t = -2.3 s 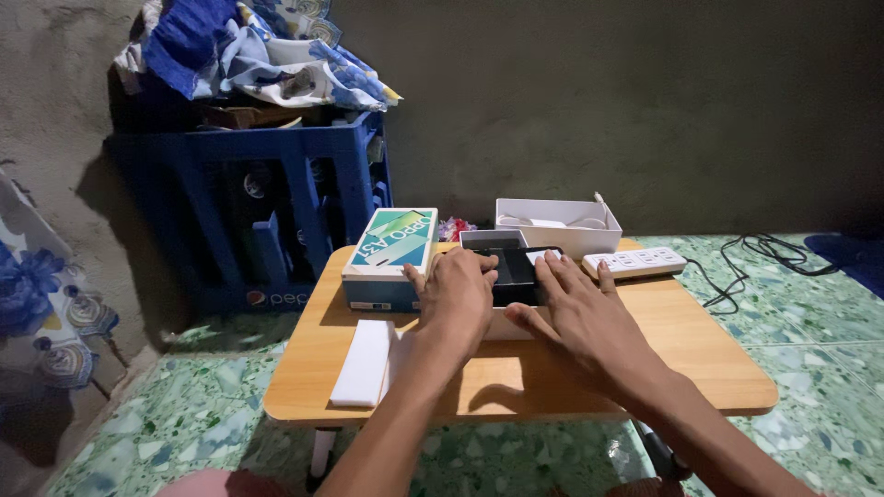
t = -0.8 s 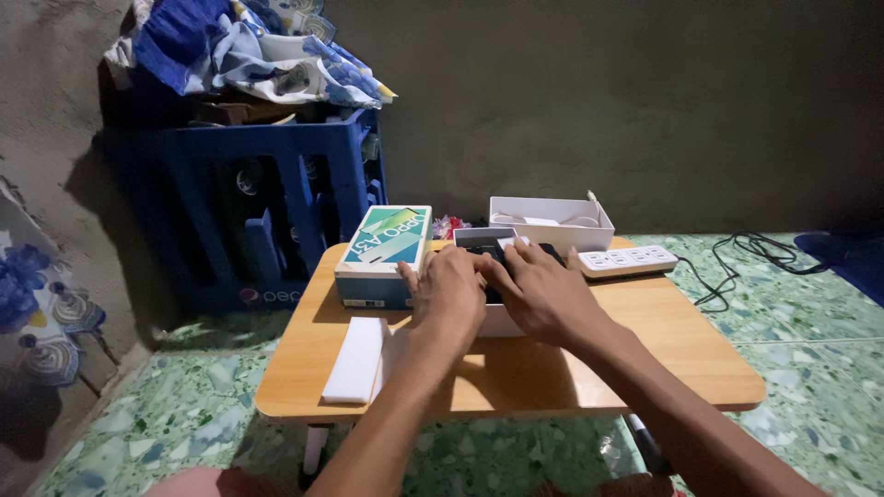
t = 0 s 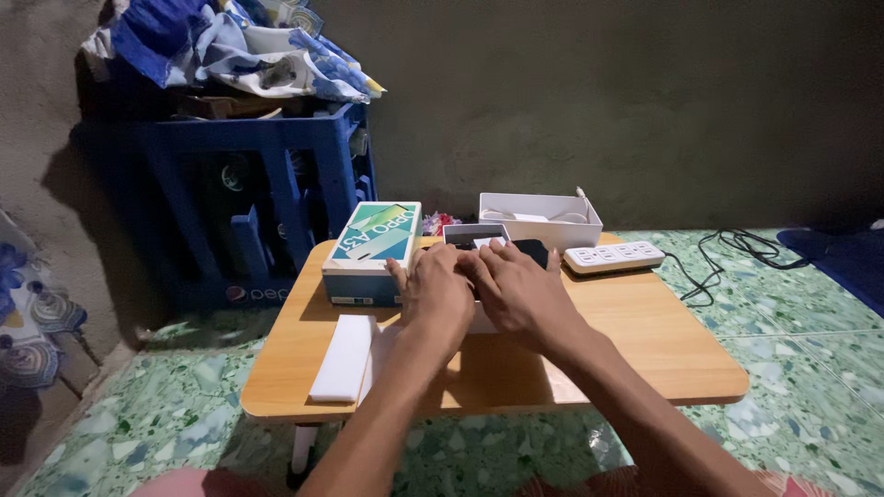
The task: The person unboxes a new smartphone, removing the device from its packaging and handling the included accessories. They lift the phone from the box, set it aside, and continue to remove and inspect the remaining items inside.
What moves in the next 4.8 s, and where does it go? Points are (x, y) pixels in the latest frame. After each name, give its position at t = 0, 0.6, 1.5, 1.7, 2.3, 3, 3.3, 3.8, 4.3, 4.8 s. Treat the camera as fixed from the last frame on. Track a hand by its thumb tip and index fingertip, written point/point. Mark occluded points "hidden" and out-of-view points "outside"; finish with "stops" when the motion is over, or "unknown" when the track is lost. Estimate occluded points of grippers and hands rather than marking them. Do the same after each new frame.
black smartphone: (489, 258) (507, 262) (503, 263) (498, 264) (503, 260) (514, 261) (510, 262) stops
small white wipe: (489, 246) (479, 245) (479, 262) (478, 262) (491, 273) (495, 270) (481, 265) (473, 267) (473, 265) (498, 265)
left hand: (463, 272)/(469, 264) (451, 266)/(452, 231) (473, 253)/(475, 240) (470, 270)/(473, 284) (494, 259)/(472, 247) (494, 264)/(495, 257) (489, 274)/(488, 266) (482, 272)/(473, 278) (476, 252)/(470, 252) (502, 246)/(501, 239)
right hand: (483, 281)/(472, 259) (472, 268)/(455, 236) (498, 260)/(497, 244) (507, 271)/(507, 255) (513, 274)/(516, 255) (525, 268)/(527, 259) (522, 266)/(523, 254) (518, 266)/(522, 262) stops

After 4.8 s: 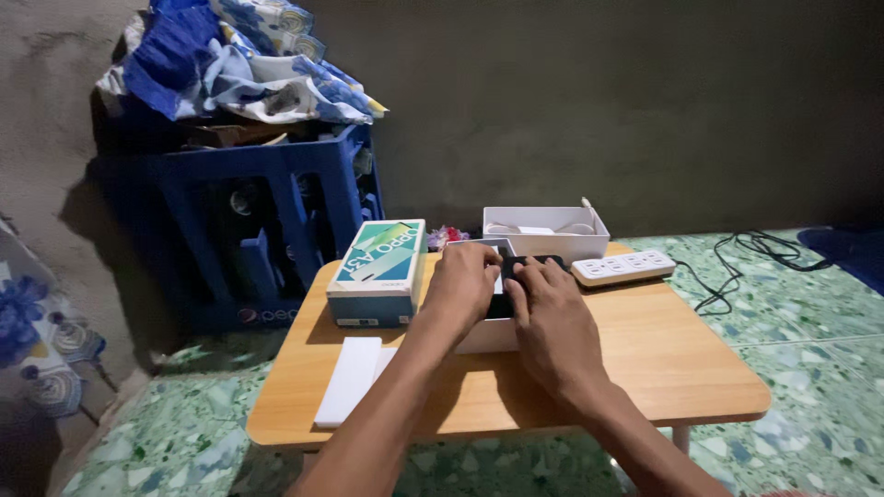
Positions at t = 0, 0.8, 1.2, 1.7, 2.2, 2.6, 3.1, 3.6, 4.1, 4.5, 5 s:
small white wipe: (496, 283) (499, 290) (489, 286) (475, 289) (469, 294) (472, 286) (465, 293) (481, 292) (483, 291) (495, 293) (493, 294)
left hand: (498, 264)/(498, 257) (494, 277)/(498, 274) (484, 269)/(488, 268) (467, 277)/(473, 274) (461, 286)/(468, 289) (463, 283)/(469, 282) (455, 274)/(458, 274) (477, 285)/(479, 285) (482, 290)/(484, 289) (491, 277)/(493, 274) (488, 276)/(492, 277)
right hand: (509, 282)/(516, 273) (512, 283)/(519, 282) (513, 285)/(518, 281) (512, 285)/(519, 269) (518, 297)/(523, 285) (504, 297)/(522, 287) (493, 291)/(518, 287) (498, 289)/(514, 288) (505, 290)/(510, 286) (505, 302)/(506, 284) (504, 289)/(512, 272)

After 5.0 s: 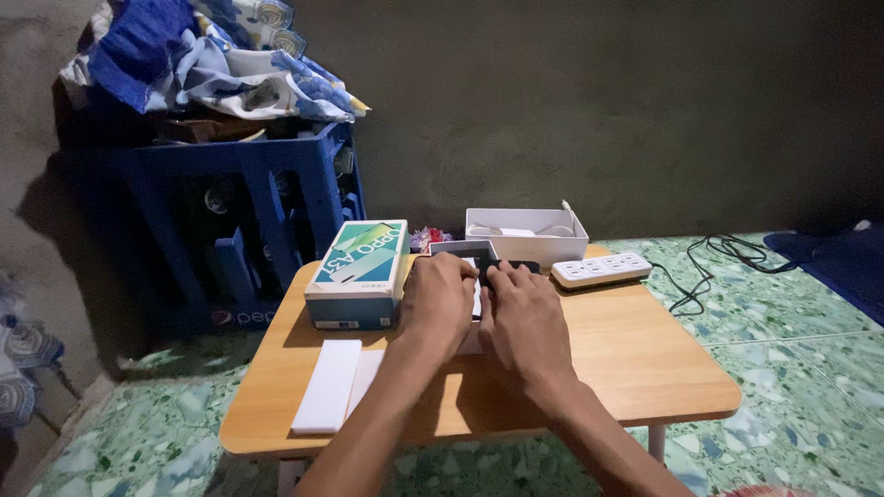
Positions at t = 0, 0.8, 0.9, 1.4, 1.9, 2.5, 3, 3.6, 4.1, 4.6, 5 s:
small white wipe: (475, 295) (450, 278) (445, 283) (439, 274) (442, 276) (447, 284) (441, 279) (440, 278) (432, 280) (446, 274) hidden
left hand: (471, 277)/(475, 278) (448, 295)/(456, 302) (453, 295)/(457, 294) (445, 291)/(451, 300) (440, 278)/(447, 282) (448, 279)/(448, 281) (442, 289)/(446, 297) (441, 291)/(444, 296) (442, 296)/(444, 297) (451, 291)/(452, 288) (473, 278)/(470, 278)
right hand: (486, 290)/(494, 273) (487, 290)/(496, 285) (484, 290)/(493, 284) (487, 293)/(495, 287) (489, 293)/(495, 285) (488, 295)/(494, 284) (491, 295)/(497, 287) (496, 298)/(504, 287) (494, 295)/(502, 282) (492, 303)/(497, 297) (492, 304)/(499, 289)

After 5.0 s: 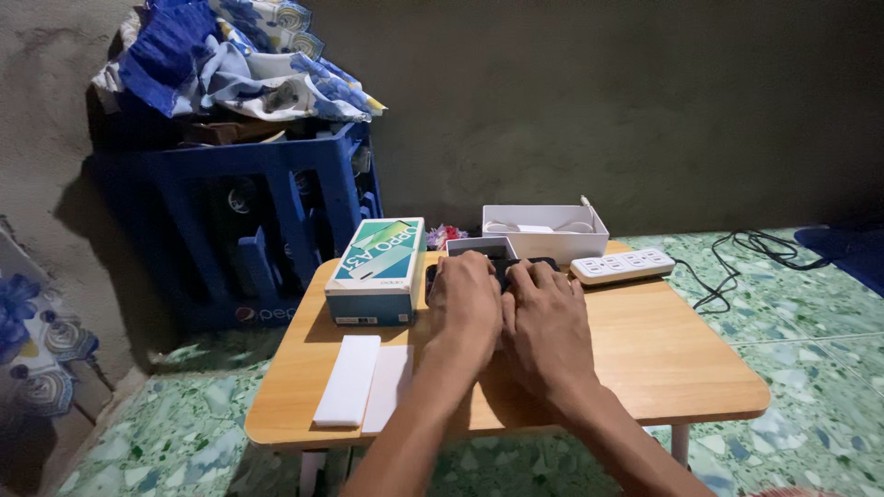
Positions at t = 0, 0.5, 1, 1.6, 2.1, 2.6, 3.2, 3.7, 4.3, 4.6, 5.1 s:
small white wipe: hidden hidden hidden hidden (501, 293) (486, 267) (499, 267) (495, 261) (487, 261) (493, 268) (501, 266)
left hand: (488, 272)/(485, 273) (493, 276)/(488, 276) (489, 293)/(490, 296) (494, 292)/(492, 290) (505, 270)/(502, 270) (485, 282)/(479, 256) (478, 282)/(479, 265) (476, 281)/(476, 268) (478, 276)/(476, 262) (477, 281)/(474, 268) (470, 285)/(469, 268)
right hand: (508, 299)/(514, 284) (509, 294)/(514, 271) (512, 301)/(514, 287) (513, 292)/(513, 277) (513, 291)/(516, 275) (490, 298)/(497, 293) (484, 276)/(507, 274) (492, 265)/(500, 282) (494, 273)/(500, 272) (499, 288)/(504, 296) (487, 287)/(475, 277)

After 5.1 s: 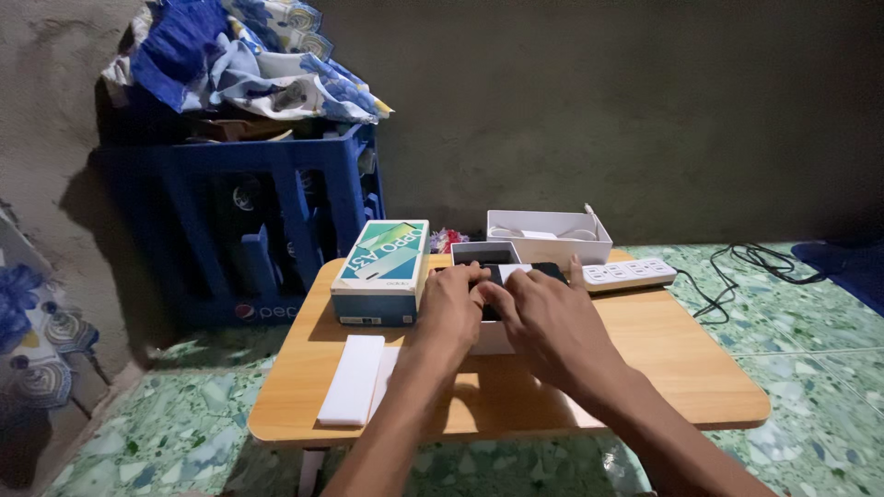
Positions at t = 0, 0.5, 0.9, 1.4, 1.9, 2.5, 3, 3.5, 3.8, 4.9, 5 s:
small white wipe: (514, 272) (515, 267) (522, 271) (536, 279) (550, 277) (546, 273) (520, 259) (506, 264) (511, 280) (519, 274) (512, 280)
left hand: (481, 290)/(480, 273) (486, 290)/(482, 273) (486, 290)/(483, 274) (487, 287)/(485, 275) (485, 290)/(483, 277) (483, 285)/(482, 275) (478, 284)/(483, 279) (466, 296)/(467, 292) (474, 292)/(479, 277) (485, 284)/(483, 269) (487, 285)/(486, 272)
right hand: (500, 293)/(487, 283) (501, 279)/(501, 283) (503, 278)/(514, 282) (518, 289)/(542, 315) (528, 296)/(551, 306) (524, 287)/(551, 306) (491, 267)/(514, 293) (480, 274)/(494, 294) (490, 303)/(479, 296) (506, 319)/(491, 299) (498, 320)/(490, 304)

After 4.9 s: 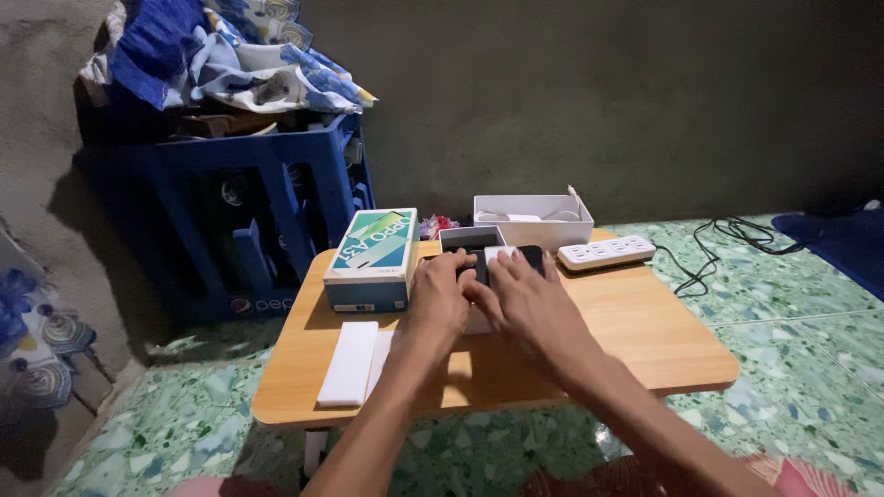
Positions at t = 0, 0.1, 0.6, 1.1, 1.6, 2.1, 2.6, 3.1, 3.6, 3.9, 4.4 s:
black smartphone: (483, 266) (488, 267) (501, 269) (508, 267) (482, 275) (492, 274) (502, 248) (500, 269) (499, 263) (497, 264) (485, 269)
small white wipe: (499, 257) (492, 262) (483, 259) (477, 256) (448, 282) (441, 282) (440, 236) (442, 246) (474, 263) (479, 254) (495, 242)
left hand: (467, 268)/(465, 254) (469, 269)/(468, 256) (469, 279)/(471, 248) (454, 251)/(473, 244) (474, 308)/(451, 271) (430, 316)/(444, 279) (434, 248)/(442, 227) (453, 254)/(447, 239) (518, 285)/(458, 223) (474, 295)/(451, 249) (465, 279)/(457, 268)
right hand: (488, 300)/(473, 282) (480, 301)/(473, 287) (479, 296)/(463, 275) (464, 280)/(455, 273) (495, 312)/(487, 262) (545, 286)/(525, 261) (552, 238)/(544, 249) (545, 249)/(553, 273) (516, 238)/(510, 221) (474, 273)/(474, 269) (474, 257)/(500, 265)

